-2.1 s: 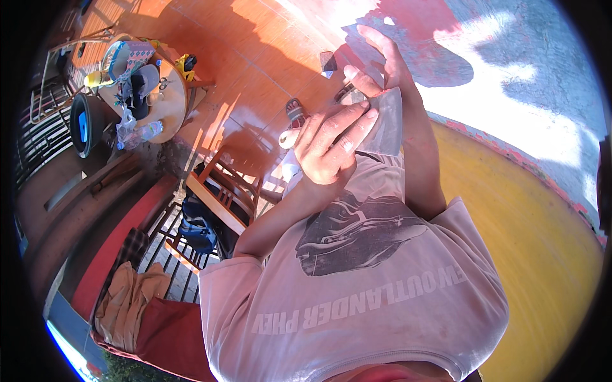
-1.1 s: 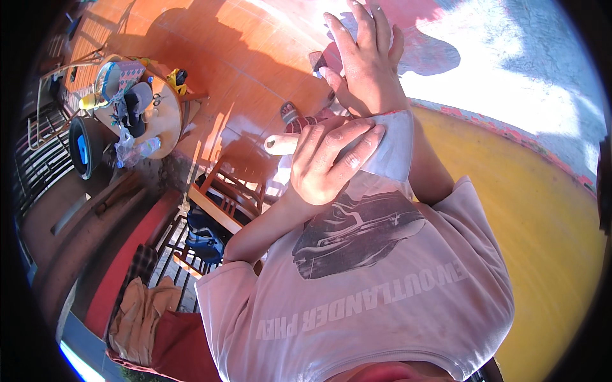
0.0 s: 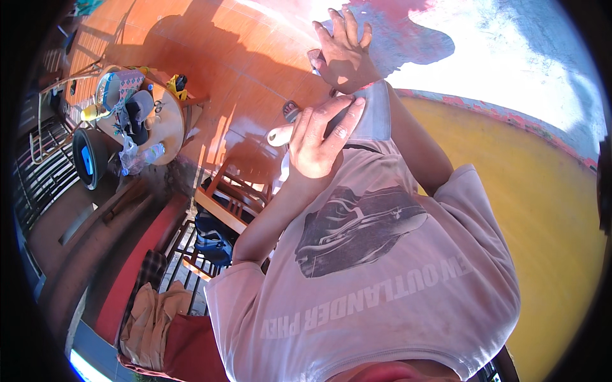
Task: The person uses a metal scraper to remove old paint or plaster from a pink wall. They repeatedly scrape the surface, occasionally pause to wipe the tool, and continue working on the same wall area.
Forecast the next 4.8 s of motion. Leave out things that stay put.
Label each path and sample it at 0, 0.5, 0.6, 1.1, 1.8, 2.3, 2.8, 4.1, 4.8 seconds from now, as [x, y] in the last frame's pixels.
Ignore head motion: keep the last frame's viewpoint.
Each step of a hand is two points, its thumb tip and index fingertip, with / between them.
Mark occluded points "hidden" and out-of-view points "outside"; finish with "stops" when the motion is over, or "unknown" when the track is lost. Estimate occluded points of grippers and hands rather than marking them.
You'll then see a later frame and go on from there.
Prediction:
metal scraper with wooden handle: [342, 117] [371, 140] [374, 142] [367, 125] [326, 95] [348, 108] [331, 101] [315, 90] [331, 86]
left hand: [341, 129]/[360, 103] [381, 165]/[394, 134] [384, 164]/[397, 135] [369, 145]/[383, 117] [349, 114]/[343, 84] [364, 129]/[365, 97] [353, 113]/[346, 86] [245, 88]/[295, 61] [222, 77]/[230, 65]
right hand: [315, 56]/[316, 22] [320, 34]/[334, 11] unknown

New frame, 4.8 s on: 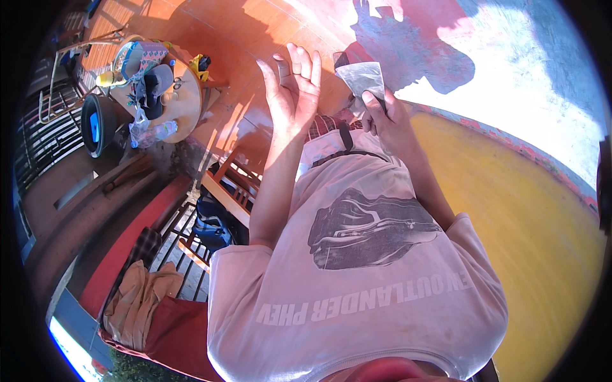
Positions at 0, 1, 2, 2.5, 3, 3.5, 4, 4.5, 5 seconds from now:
metal scraper with wooden handle: [369, 94] [281, 129] [319, 51] outside outside outside outside outside outside
left hand: [263, 63]/[274, 53] [269, 49]/[268, 47] [315, 98]/[299, 18] outside outside outside outside outside outside
right hand: [364, 98]/[359, 99] [279, 151]/[261, 116] [315, 58]/[299, 53] outside outside outside outside outside outside

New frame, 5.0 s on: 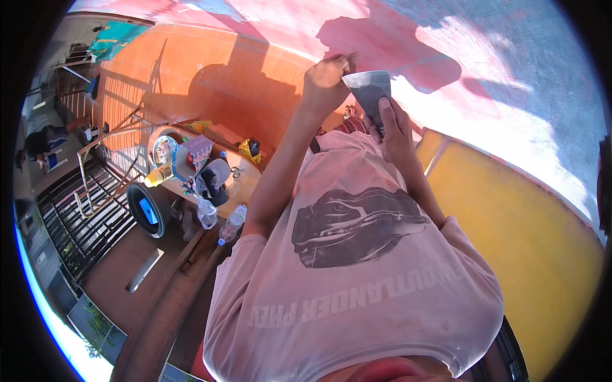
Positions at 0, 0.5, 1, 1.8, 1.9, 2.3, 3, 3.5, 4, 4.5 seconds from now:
metal scraper with wooden handle: [375, 110] [325, 160] [363, 150] [406, 180] [409, 181] [418, 189] [419, 189] [425, 159] [395, 154] [422, 173]
left hand: [354, 68]/[355, 57] [342, 83]/[339, 91] [347, 112]/[357, 115] [348, 95]/[362, 99] [371, 119]/[377, 121] [342, 170]/[332, 170] [339, 213]/[334, 212] [353, 162]/[355, 159] [381, 70]/[389, 80] [399, 172]/[400, 180]
right hand: [374, 103]/[362, 105] [322, 173]/[319, 139] [347, 157]/[366, 130] [393, 185]/[410, 167] [401, 185]/[414, 166] [420, 188]/[419, 185] [423, 182]/[417, 183] [433, 145]/[426, 146] [401, 147]/[397, 145] [437, 166]/[433, 159]

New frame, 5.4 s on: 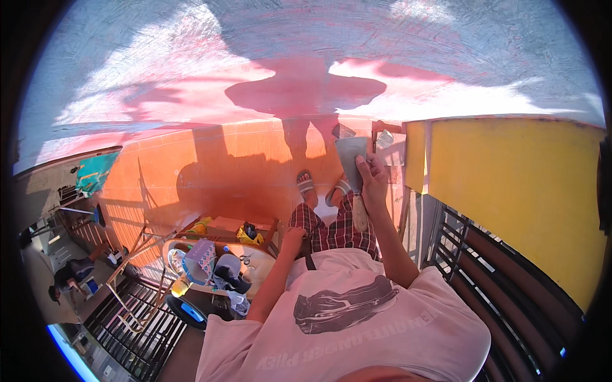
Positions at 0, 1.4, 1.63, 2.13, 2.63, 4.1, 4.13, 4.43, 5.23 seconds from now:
metal scraper with wooden handle: [355, 179] [319, 106] [319, 108] [317, 116] [318, 112] [321, 111] [320, 113] [317, 125] [318, 118]
left hand: [308, 239]/[306, 234] [323, 125]/[317, 113] [323, 126]/[323, 116] [319, 128]/[324, 119] [321, 130]/[323, 120] [321, 129]/[326, 122] [321, 131]/[326, 124] [320, 141]/[311, 128] [319, 128]/[318, 117]
right hand: [360, 157]/[356, 156] [323, 99]/[319, 96] [323, 99]/[319, 97] [321, 97]/[317, 98] [321, 99]/[317, 97] [324, 101]/[319, 100] [322, 102]/[318, 101] [317, 121]/[318, 113] [322, 101]/[315, 100]

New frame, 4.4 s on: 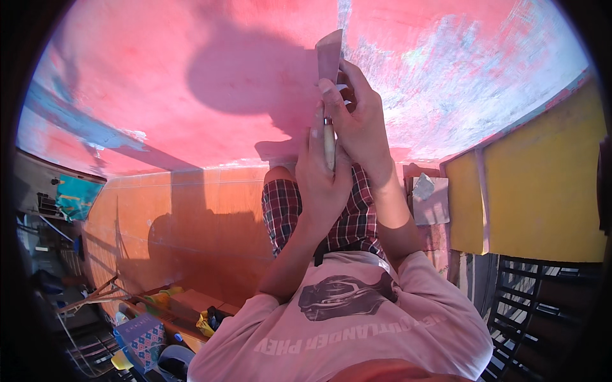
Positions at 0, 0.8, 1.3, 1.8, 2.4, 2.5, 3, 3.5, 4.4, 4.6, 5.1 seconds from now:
metal scraper with wooden handle: [328, 97] [329, 89] [339, 63] [339, 31] [330, 15] outside outside [342, 32] outside outside outside
left hand: [336, 142]/[316, 107] [333, 112]/[331, 96] [339, 101]/[336, 81] [340, 80]/[335, 59] [334, 55]/[329, 36] [336, 42]/[333, 25] [327, 1]/outside [345, 65]/[355, 47] outside outside outside
right hand: [327, 81]/[330, 74] [338, 47]/[323, 55] [347, 22]/[327, 36] outside/[329, 16] outside outside outside outside outside outside outside

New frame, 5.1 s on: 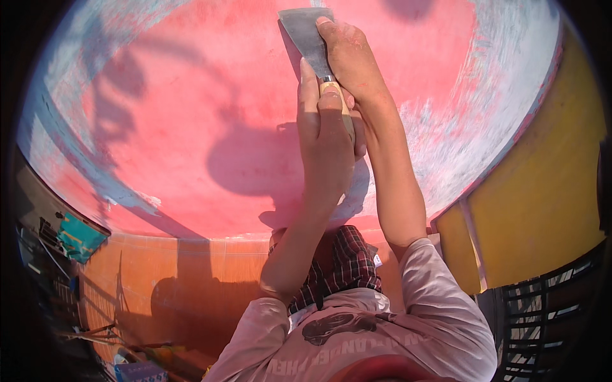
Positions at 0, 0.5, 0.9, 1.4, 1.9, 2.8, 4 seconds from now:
metal scraper with wooden handle: [324, 69] [320, 64] [318, 22] [322, 50] [314, 38] [315, 43] [317, 32]
left hand: [331, 105]/[331, 80] [332, 79]/[338, 58] [329, 52]/[346, 48] [334, 66]/[355, 64] [324, 57]/[345, 52] [328, 51]/[346, 45] [324, 63]/[340, 59]
right hand: [322, 34]/[308, 51] [322, 17]/[311, 37] outside/[308, 19] [322, 4]/[315, 26] outside/[304, 16] outside/[306, 16] [319, 5]/[308, 20]

